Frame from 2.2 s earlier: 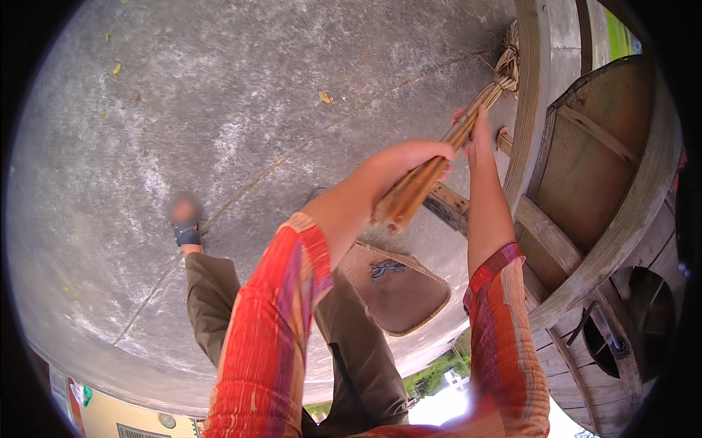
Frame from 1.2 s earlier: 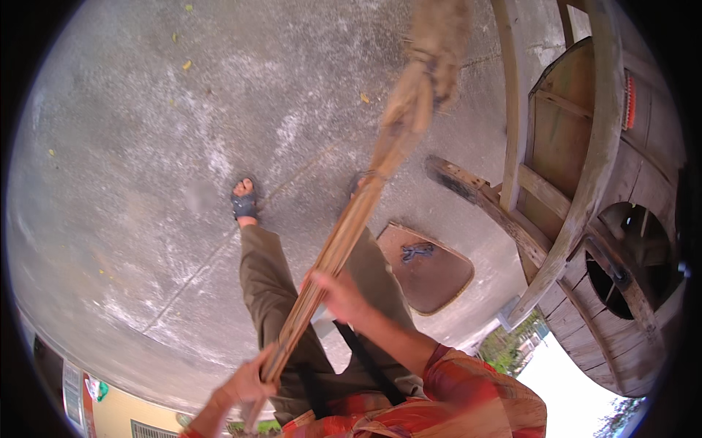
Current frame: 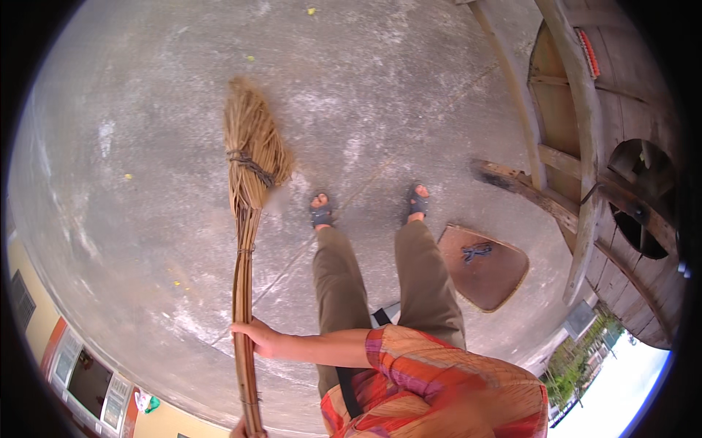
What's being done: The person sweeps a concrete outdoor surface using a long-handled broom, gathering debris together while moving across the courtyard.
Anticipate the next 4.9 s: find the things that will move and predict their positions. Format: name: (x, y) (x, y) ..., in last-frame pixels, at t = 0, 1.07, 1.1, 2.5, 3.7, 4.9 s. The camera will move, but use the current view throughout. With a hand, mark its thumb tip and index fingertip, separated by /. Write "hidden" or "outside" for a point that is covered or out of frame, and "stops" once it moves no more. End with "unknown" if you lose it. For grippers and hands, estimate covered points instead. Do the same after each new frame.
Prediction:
long-handled straw broom: (244, 268) (497, 128) (498, 128) (446, 122) (201, 168) (440, 200)
left hand: (262, 430)/(256, 419) (446, 188)/(452, 195) (451, 181)/(457, 190) (408, 237)/(403, 223) (223, 351)/(224, 339) (399, 252)/(402, 270)
right hand: (232, 326)/(235, 326) (501, 135)/(496, 131) (503, 130)/(499, 127) (450, 129)/(439, 129) (194, 250)/(202, 247) (413, 203)/(413, 208)

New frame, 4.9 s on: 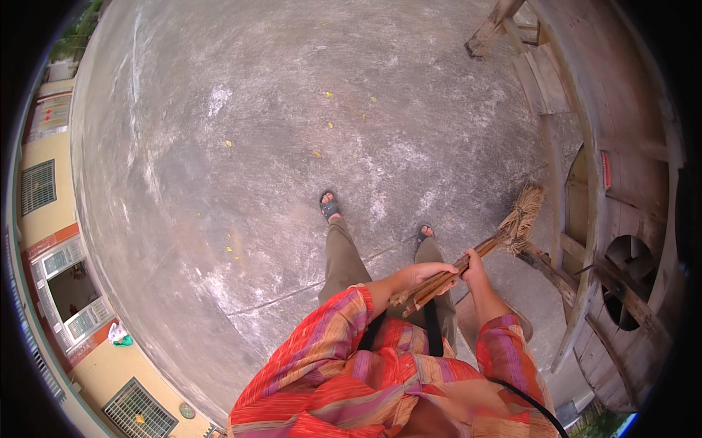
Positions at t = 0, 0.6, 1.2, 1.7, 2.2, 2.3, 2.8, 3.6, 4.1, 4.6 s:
long-handled straw broom: (483, 249) (230, 200) (270, 271) (338, 300) (196, 247) (189, 244) (324, 253) (253, 136) (299, 147) (317, 179)
left hand: (453, 268)/(450, 281) (190, 255)/(203, 255) (218, 336)/(239, 323) (279, 323)/(284, 328) (183, 307)/(189, 295) (175, 311)/(182, 297) (247, 278)/(261, 282) (188, 191)/(197, 203) (264, 175)/(272, 192) (340, 183)/(343, 200)
right hand: (464, 248)/(462, 252) (217, 221)/(221, 227) (249, 293)/(250, 295) (315, 290)/(314, 290) (188, 263)/(190, 265) (183, 265)/(186, 266) (296, 246)/(298, 247) (223, 151)/(228, 157) (291, 165)/(289, 162) (305, 289)/(328, 254)

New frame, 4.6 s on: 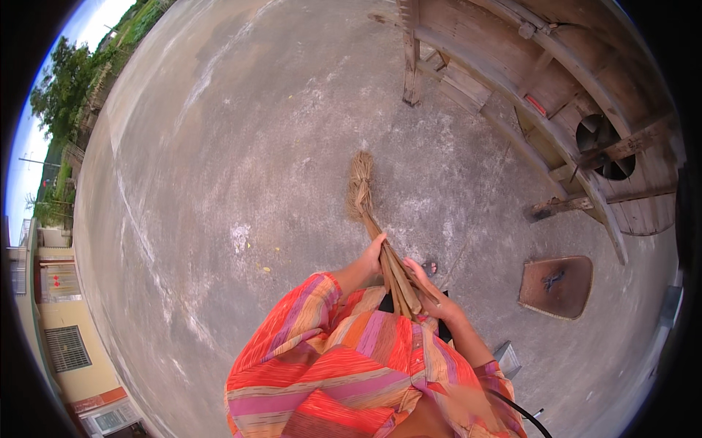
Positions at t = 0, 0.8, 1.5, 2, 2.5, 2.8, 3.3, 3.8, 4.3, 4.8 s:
long-handled straw broom: (374, 231) (498, 231) (475, 255) (401, 340) (466, 256) (432, 282) (351, 345) (399, 323) (267, 267) (271, 302)
left hand: (386, 233)/(393, 245) (478, 221)/(476, 227) (460, 253)/(458, 255) (384, 342)/(380, 342) (463, 235)/(455, 237) (421, 269)/(414, 269) (329, 331)/(325, 325) (400, 304)/(396, 300) (268, 253)/(270, 247) (269, 288)/(273, 283)
right hand: (409, 295)/(411, 259) (541, 369)/(538, 367) (433, 348)/(431, 349) (270, 420)/(273, 421) (406, 307)/(417, 317) (369, 336)/(370, 342) (254, 353)/(249, 343) (330, 312)/(326, 323) (205, 208)/(198, 212) (187, 228)/(187, 232)

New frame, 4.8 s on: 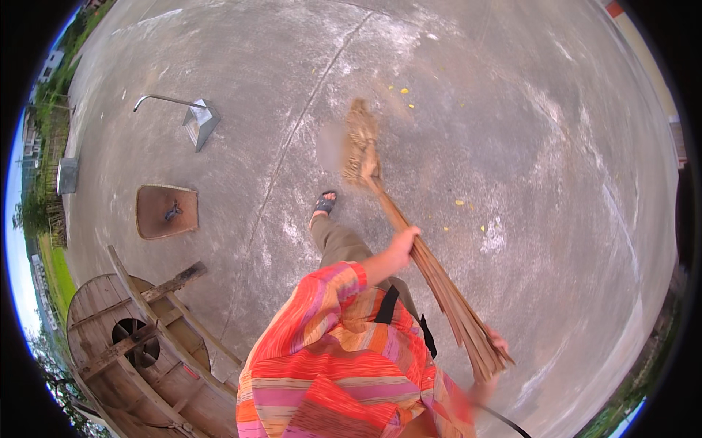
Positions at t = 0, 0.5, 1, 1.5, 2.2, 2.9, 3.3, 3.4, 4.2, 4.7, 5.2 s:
long-handled straw broom: (401, 224) (279, 120) (335, 96) (442, 181) (367, 48) (464, 109) (433, 19) (425, 8) (497, 87) (457, 8) (456, 1)
left hand: (417, 229)/(415, 233) (292, 129)/(295, 134) (351, 121)/(352, 126) (450, 206)/(445, 212) (364, 68)/(362, 73) (463, 134)/(457, 138) (428, 35)/(425, 38) (419, 22)/(416, 25) (498, 116)/(493, 121) (453, 27)/(453, 32) (443, 23)/(443, 27)
right hand: (488, 351)/(492, 343) (344, 109)/(332, 125) (392, 102)/(384, 125) (430, 305)/(429, 287) (411, 64)/(396, 72) (431, 88)/(429, 122) (450, 39)/(438, 46) (442, 20)/(429, 24) (489, 62)/(478, 81) (515, 25)/(493, 41) (521, 5)/(507, 6)

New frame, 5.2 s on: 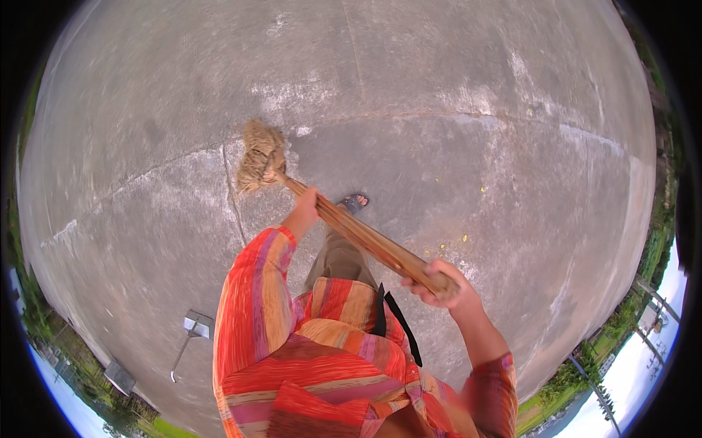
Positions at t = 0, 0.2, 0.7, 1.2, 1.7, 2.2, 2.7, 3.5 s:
long-handled straw broom: (315, 200) (388, 212) (464, 234) (287, 179) (429, 213) (475, 225) (315, 183) (474, 192)
left hand: (317, 190)/(319, 194) (393, 211)/(391, 215) (469, 247)/(466, 252) (282, 170)/(284, 175) (428, 214)/(422, 217) (472, 229)/(470, 233) (305, 174)/(304, 179) (465, 188)/(463, 193)
right hand: (429, 270)/(403, 271) (490, 328)/(462, 322) (512, 407)/(490, 382) (365, 215)/(363, 222) (501, 313)/(481, 303) (531, 385)/(507, 364) (478, 264)/(443, 272) (552, 372)/(518, 358)

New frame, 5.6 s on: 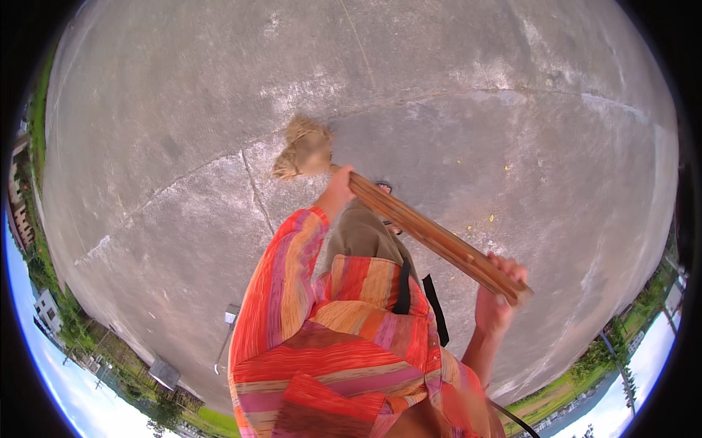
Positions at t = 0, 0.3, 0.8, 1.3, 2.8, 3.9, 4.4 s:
long-handled straw broom: (353, 182) (449, 179) (368, 202) (474, 239) (577, 172) (578, 172) (598, 173)
left hand: (352, 168)/(352, 172) (452, 163)/(451, 167) (347, 180)/(351, 184) (456, 221)/(454, 227) (543, 171)/(539, 172) (545, 172)/(540, 177) (571, 178)/(568, 180)
right hand: (499, 300)/(511, 277) (513, 384)/(536, 363) (484, 318)/(501, 298) (515, 368)/(522, 361) (645, 270)/(641, 262) (637, 264)/(634, 262) (640, 314)/(639, 313)

